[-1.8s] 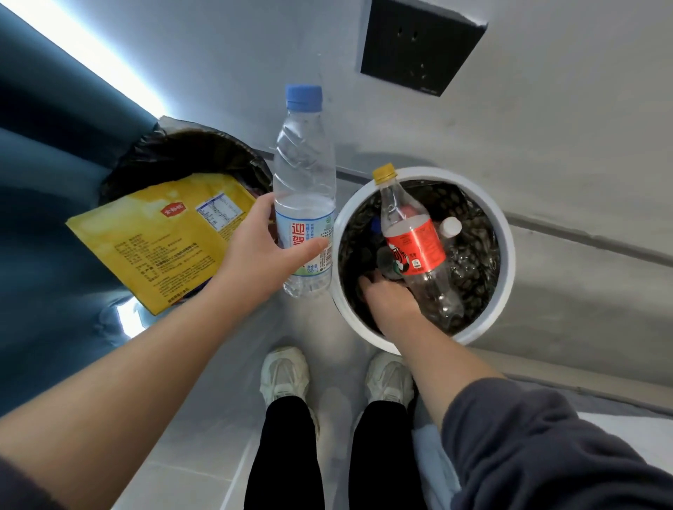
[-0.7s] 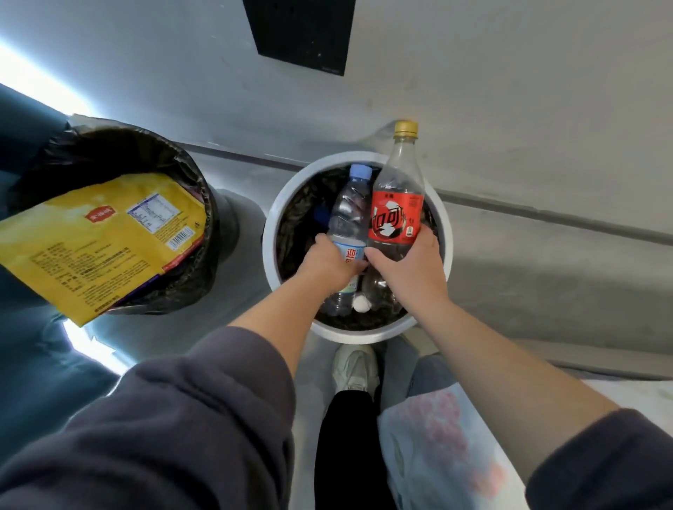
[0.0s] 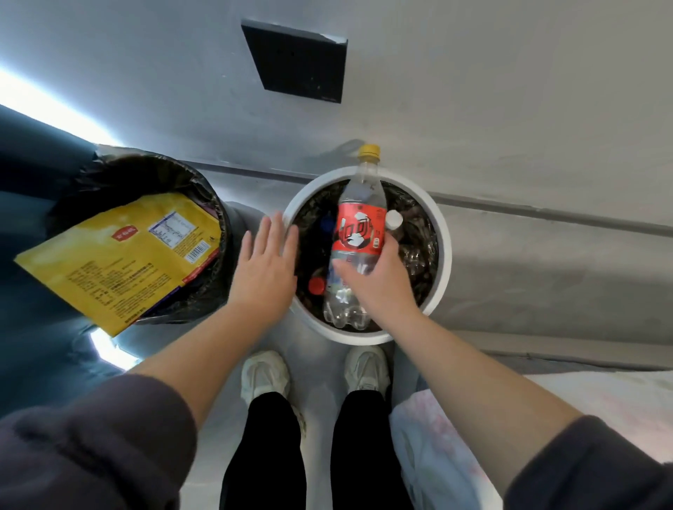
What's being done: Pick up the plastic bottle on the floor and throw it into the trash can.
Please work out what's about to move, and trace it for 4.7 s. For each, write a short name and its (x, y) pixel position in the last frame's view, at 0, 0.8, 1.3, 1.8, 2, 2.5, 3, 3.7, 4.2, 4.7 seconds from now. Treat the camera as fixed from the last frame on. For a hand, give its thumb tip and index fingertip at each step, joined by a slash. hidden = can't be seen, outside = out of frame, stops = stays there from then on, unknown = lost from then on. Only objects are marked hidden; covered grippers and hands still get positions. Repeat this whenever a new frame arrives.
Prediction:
empty cola bottle with red label and yellow cap: (356, 240) (354, 229) (390, 225) stops
left hand: (291, 266)/(290, 220) (275, 278)/(281, 232) (272, 274)/(285, 231) (260, 322)/(242, 252) (221, 387)/(165, 307) outside outside outside outside outside
right hand: (333, 262)/(370, 233) (326, 257)/(367, 242) (377, 265)/(415, 233) (343, 303)/(374, 235) (288, 355)/(293, 267) outside outside outside outside outside

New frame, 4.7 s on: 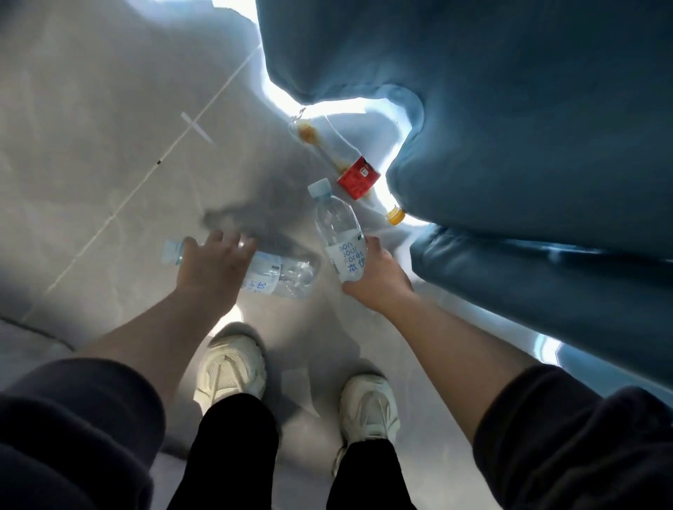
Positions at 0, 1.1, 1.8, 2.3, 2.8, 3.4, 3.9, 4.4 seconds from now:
clear bottle with pale blue label: (247, 269) hidden outside outside outside outside outside outside
clear bottle with pale blue label: (342, 240) hidden outside outside outside outside outside outside

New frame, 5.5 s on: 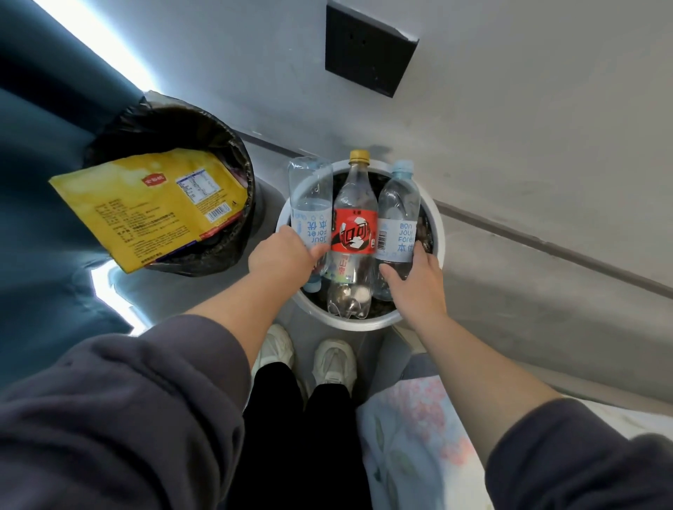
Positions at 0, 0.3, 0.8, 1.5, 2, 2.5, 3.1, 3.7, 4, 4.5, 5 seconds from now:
clear bottle with pale blue label: (311, 221) (326, 222) stops
left hand: (326, 241)/(289, 244) (319, 262)/(273, 244) (199, 433)/(117, 373) outside outside outside outside outside outside outside unknown
right hand: (383, 261)/(417, 238) (384, 273)/(423, 230) (229, 396)/(228, 309) outside outside outside outside outside outside outside unknown

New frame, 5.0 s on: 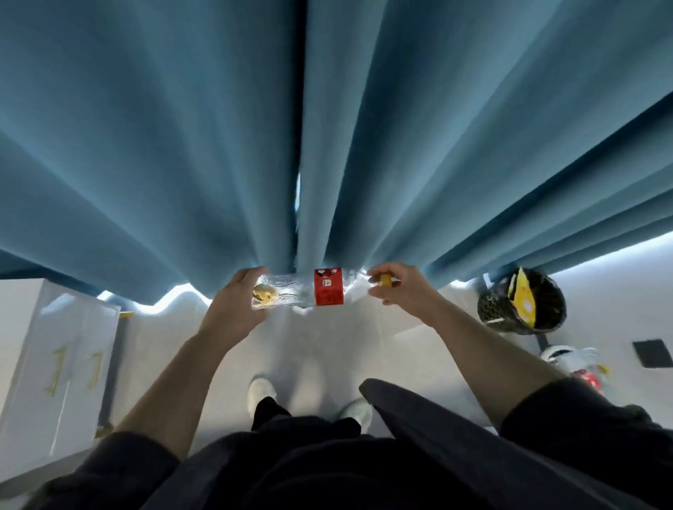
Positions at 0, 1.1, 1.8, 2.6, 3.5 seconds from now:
red-label bottle with brown residue: (318, 288) (489, 249) (643, 317) (619, 388) (588, 375)
left hand: (268, 311)/(267, 272) (448, 257)/(457, 223) (612, 322)/(613, 293) (604, 372)/(603, 361) (571, 375)/(574, 359)
right hand: (369, 292)/(368, 277) (556, 257)/(555, 254) outside (628, 378)/(635, 391) (589, 369)/(605, 378)

